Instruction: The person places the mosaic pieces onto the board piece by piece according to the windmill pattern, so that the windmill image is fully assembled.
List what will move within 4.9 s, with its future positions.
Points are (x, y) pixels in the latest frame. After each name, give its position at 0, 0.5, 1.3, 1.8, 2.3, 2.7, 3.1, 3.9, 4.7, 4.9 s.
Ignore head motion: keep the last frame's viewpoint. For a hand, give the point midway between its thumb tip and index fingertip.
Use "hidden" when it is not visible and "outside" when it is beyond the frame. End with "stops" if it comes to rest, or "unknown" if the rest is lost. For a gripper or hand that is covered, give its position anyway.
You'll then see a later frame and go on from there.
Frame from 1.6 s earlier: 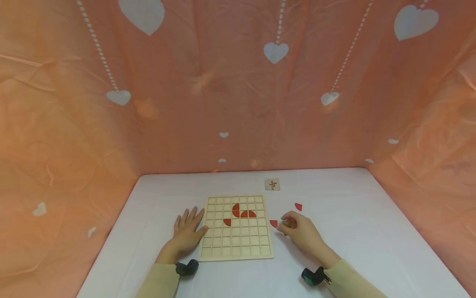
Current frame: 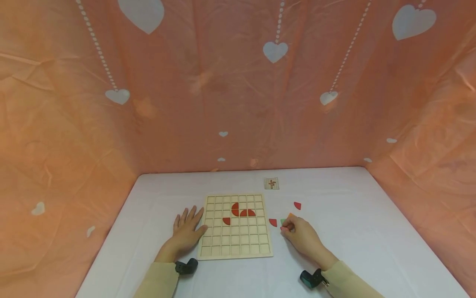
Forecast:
red quarter-circle piece: (285, 228) (285, 229) (274, 220) (247, 216) (235, 220) stops
right hand: (280, 230) (280, 232) (269, 220) (244, 213) (234, 218) (232, 220) (232, 221) (232, 222) (274, 206) (289, 202)

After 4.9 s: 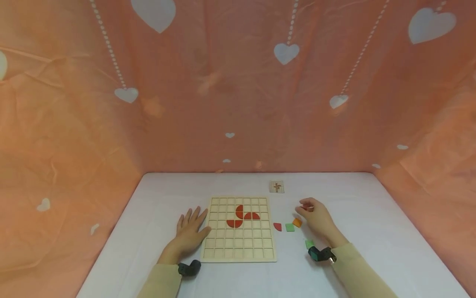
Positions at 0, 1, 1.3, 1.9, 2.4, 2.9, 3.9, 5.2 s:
red quarter-circle piece: hidden (303, 209) (303, 210) (303, 210) (303, 210) (302, 211) (302, 207) (289, 212)
right hand: (294, 207) (299, 212) (300, 212) (300, 212) (300, 212) (300, 212) (299, 210) (286, 212)

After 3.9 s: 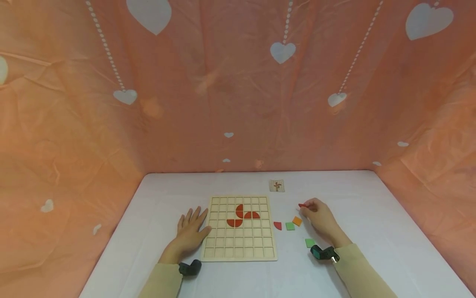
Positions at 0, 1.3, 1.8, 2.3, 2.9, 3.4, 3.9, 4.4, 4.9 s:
red quarter-circle piece: (302, 205) (289, 211) (258, 222) (249, 223) stops
right hand: (299, 208) (286, 210) (255, 220) (244, 220) (242, 222) (242, 222) (242, 224) (242, 225) (245, 221)

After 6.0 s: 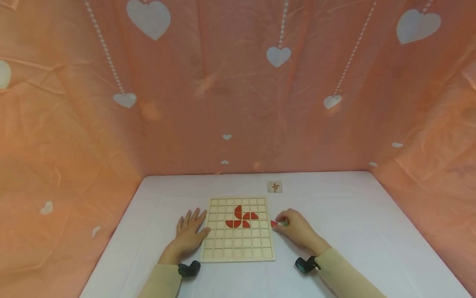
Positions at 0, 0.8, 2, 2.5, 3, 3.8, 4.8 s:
red quarter-circle piece: (274, 223) (274, 222) (270, 219) (247, 232) stops
right hand: (272, 225) (271, 225) (266, 220) (244, 230) (241, 232) (246, 230) (278, 217)

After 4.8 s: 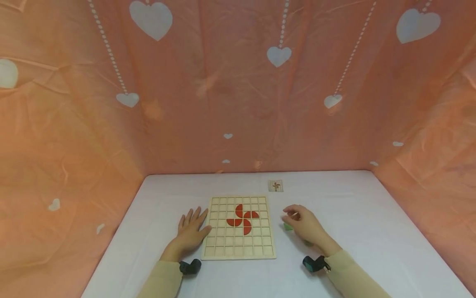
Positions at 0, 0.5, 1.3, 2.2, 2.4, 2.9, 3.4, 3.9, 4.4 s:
green square piece: (288, 227) (288, 227) (287, 225) (283, 219) (272, 220) (252, 226) (241, 229) stops
right hand: (279, 216) (288, 223) (284, 225) (280, 222) (269, 223) (248, 229) (238, 232) stops

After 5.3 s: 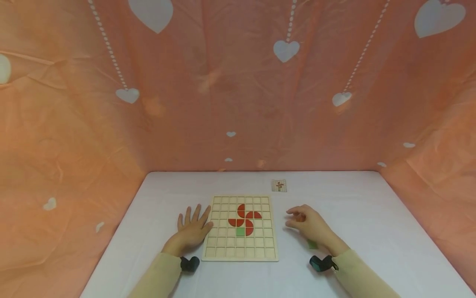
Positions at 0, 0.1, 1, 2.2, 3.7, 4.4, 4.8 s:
orange square piece: (299, 222) (299, 222) (299, 221) (295, 217) (240, 239) stops
right hand: (283, 219) (287, 220) (298, 224) (295, 218) (238, 239) stops

